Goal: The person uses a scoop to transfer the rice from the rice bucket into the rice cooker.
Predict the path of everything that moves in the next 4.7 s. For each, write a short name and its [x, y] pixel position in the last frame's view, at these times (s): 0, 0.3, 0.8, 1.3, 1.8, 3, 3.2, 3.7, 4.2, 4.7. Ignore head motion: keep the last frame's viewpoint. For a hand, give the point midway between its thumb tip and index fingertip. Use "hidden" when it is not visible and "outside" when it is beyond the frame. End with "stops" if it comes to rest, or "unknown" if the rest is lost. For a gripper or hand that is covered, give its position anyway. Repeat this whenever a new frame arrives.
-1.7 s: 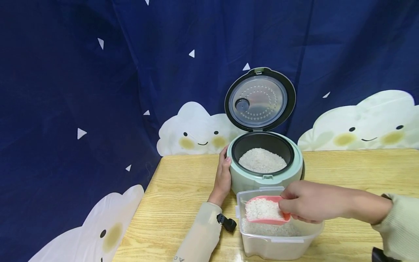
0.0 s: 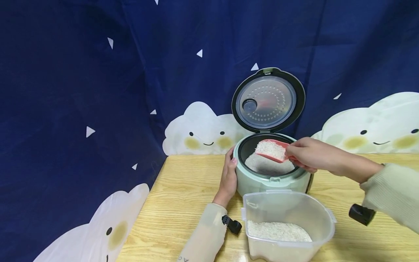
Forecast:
pink plastic rice scoop: [272, 151] [271, 149] [273, 146] [272, 144] [275, 146] [332, 153] [340, 162] [339, 187] [339, 194] [334, 200]
right hand: [293, 159] [285, 156] [287, 152] [287, 152] [291, 154] [351, 170] [357, 180] [358, 201] [360, 206] [359, 218]

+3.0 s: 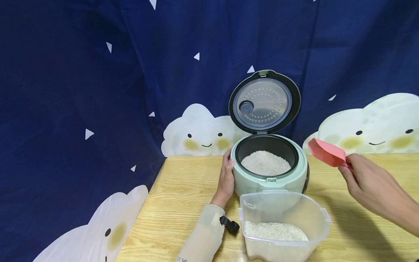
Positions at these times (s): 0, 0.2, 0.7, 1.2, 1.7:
pink plastic rice scoop: [327, 153] [335, 163] [335, 186] [335, 194] [330, 199]
right hand: [346, 170] [352, 179] [354, 200] [355, 205] [355, 217]

